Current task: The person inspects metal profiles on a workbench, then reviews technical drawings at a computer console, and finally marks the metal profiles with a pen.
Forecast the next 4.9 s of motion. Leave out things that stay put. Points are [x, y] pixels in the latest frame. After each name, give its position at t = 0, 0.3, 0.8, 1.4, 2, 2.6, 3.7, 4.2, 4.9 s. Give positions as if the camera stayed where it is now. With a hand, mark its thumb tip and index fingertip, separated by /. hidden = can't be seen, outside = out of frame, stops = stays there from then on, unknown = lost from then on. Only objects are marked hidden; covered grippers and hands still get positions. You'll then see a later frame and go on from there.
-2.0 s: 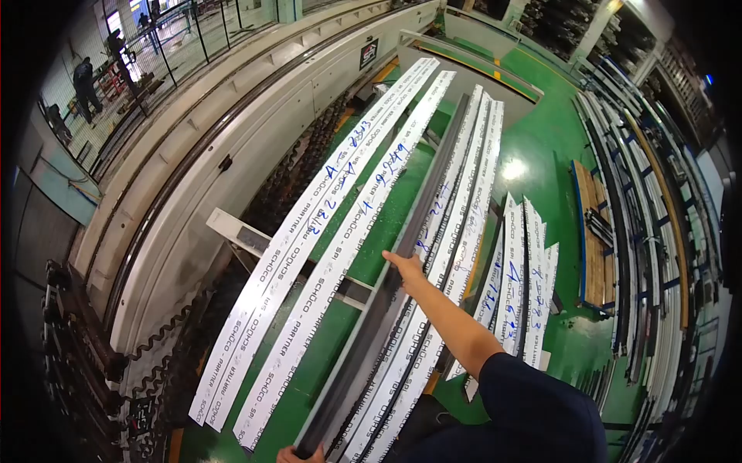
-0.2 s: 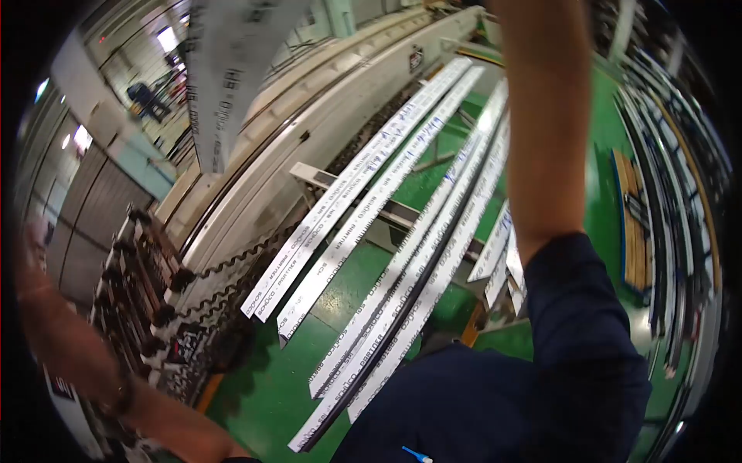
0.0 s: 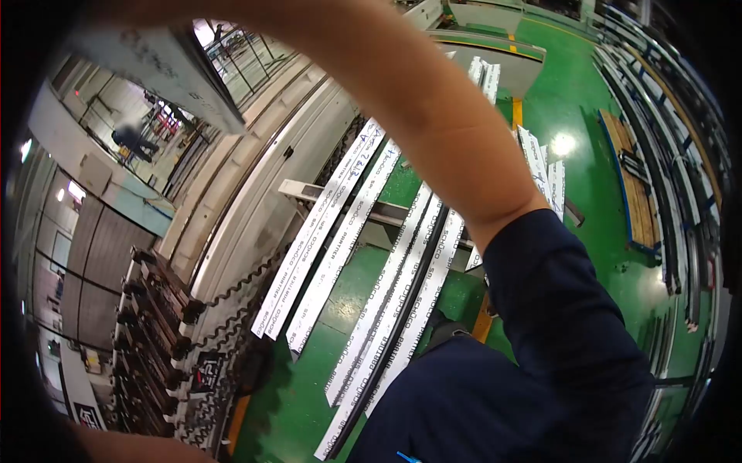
white film-wrapped metal profile marked 2249: hidden [163, 165] [369, 203] [407, 194] [404, 187] [412, 182] [371, 161] [327, 43] [72, 168]

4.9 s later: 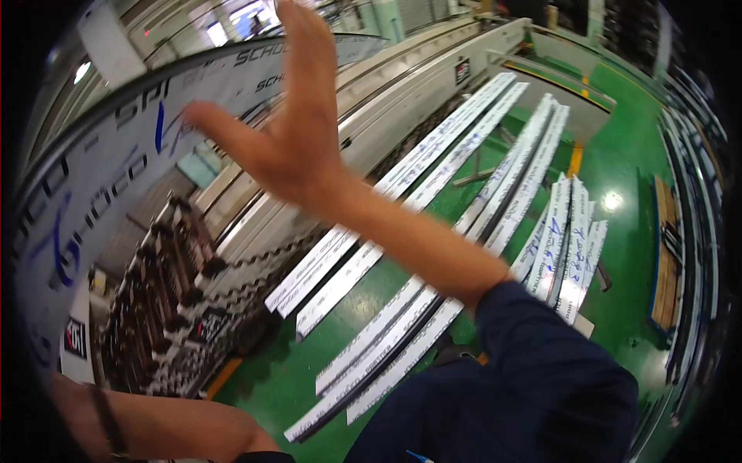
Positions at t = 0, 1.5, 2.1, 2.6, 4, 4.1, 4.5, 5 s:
white film-wrapped metal profile marked 2249: [128, 133] [451, 162] [438, 179] stops
white and black metal profile: [487, 197] [487, 197] [487, 197] [477, 212] hidden hidden [512, 170] outside
right hand: [197, 115]/[286, 15] [454, 140]/[455, 147] [455, 177]/[458, 179] [463, 229]/[470, 223] unknown

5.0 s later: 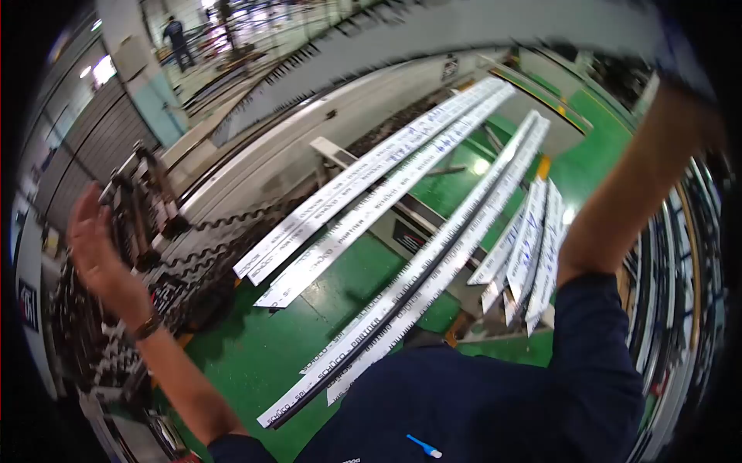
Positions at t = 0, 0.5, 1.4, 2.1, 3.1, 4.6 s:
white and black metal profile: [580, 29] [425, 20] [488, 184] [515, 186] [513, 181] [500, 182]

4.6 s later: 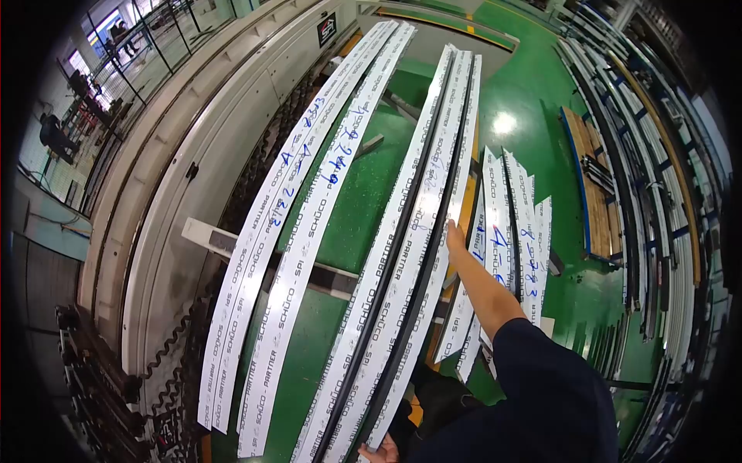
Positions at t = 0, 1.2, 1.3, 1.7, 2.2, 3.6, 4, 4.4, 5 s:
white and black metal profile: [442, 243] [431, 256] [431, 256] [431, 256] [431, 256] [431, 256] [431, 256] [433, 280] [455, 238]
white and black metal profile: [391, 226] [395, 240] [397, 233] [395, 225] [358, 213] [361, 248] stops
left hand: [357, 444]/[364, 429] [328, 459]/[307, 451] [327, 458]/[310, 450] [321, 451]/[303, 443] [304, 410]/[281, 403] [363, 431]/[330, 420] [374, 455]/[357, 441] [379, 454]/[358, 443] [348, 451]/[324, 438]
right hand: [448, 217]/[452, 222] [350, 296]/[361, 283] [358, 307]/[366, 292] [383, 303]/[357, 289] [355, 249]/[334, 237] [400, 274]/[401, 255] [422, 279]/[418, 250] [424, 281]/[423, 251] [392, 272]/[394, 258]

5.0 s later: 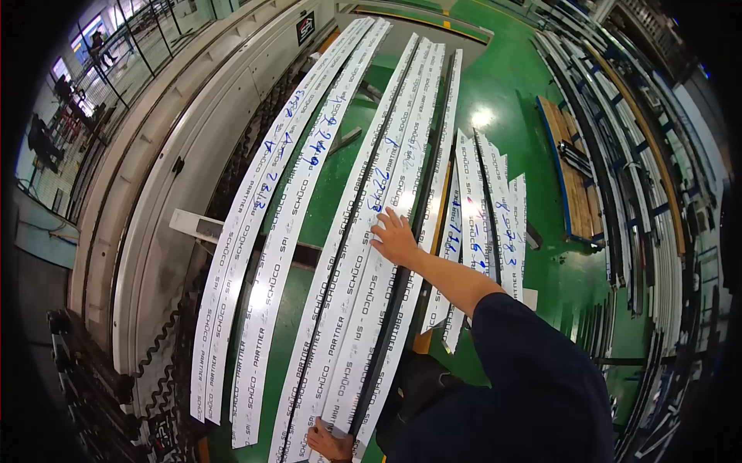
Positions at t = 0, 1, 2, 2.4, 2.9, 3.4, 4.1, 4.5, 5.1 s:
white film-wrapped metal profile marked 2249: [301, 189] [301, 189] [301, 168] [308, 164] [304, 169] [297, 180] [271, 220] [290, 238] [284, 226]
white film-wrapped metal profile marked 2249: hidden hidden hidden [299, 169] [296, 173] [290, 184] [270, 217] [276, 237] [280, 209]
white film-wrapped metal profile: [400, 203] [399, 232] [412, 206] stops
white film-wrapped metal profile marked 2313: [252, 176] [252, 176] [252, 176] [252, 176] [252, 176] [252, 176] [252, 176] [252, 176] [244, 221]
left hand: [343, 433]/[318, 420] [342, 426]/[322, 417] [266, 397]/[232, 382] [269, 395]/[237, 388] [258, 394]/[237, 383] [270, 395]/[233, 381] [262, 392]/[234, 378] [232, 376]/[213, 373] [208, 369]/[192, 365]
right hand: [373, 243]/[374, 229] [408, 244]/[410, 234] [331, 223]/[335, 211] [303, 191]/[304, 198] [305, 195]/[305, 203] [297, 202]/[289, 203] [295, 196]/[291, 202] [293, 197]/[292, 201] [295, 221]/[305, 221]

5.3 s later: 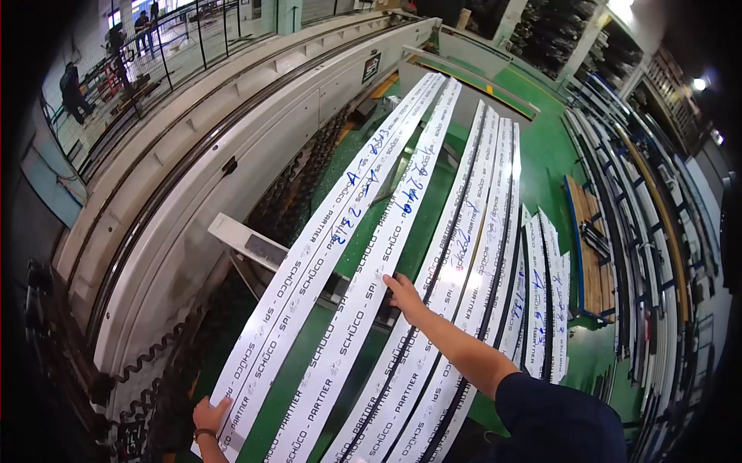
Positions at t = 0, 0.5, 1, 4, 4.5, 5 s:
white film-wrapped metal profile marked 2313: [328, 214] [321, 212] [320, 216] [400, 243] stops
white film-wrapped metal profile marked 2313: [345, 226] [345, 226] [345, 226] hidden [422, 289] [384, 356]
left hand: [227, 400]/[215, 404] [209, 382]/[210, 394] [224, 392]/[212, 384] unknown

